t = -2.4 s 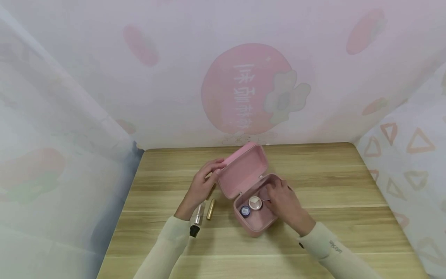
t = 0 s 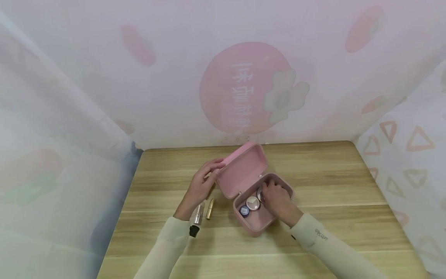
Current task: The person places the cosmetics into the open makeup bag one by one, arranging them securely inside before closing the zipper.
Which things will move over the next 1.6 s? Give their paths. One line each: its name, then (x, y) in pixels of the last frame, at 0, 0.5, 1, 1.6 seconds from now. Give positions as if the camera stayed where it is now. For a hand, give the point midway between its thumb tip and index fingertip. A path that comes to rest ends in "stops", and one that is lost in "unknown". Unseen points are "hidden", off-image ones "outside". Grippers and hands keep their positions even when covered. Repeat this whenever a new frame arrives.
right hand: (257, 194) (256, 194) (255, 189) (265, 178)

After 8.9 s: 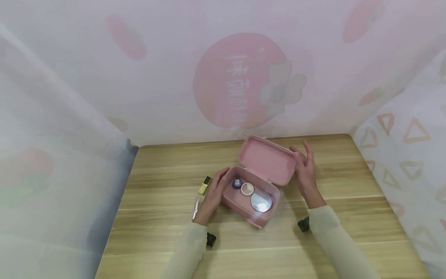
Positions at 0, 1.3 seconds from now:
left hand: (219, 171) (209, 167)
right hand: (290, 146) (282, 154)

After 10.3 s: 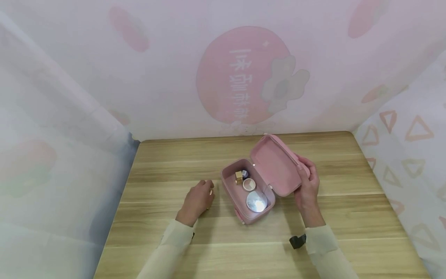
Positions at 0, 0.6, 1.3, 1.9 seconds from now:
left hand: (206, 190) (207, 191) (207, 185) (209, 179)

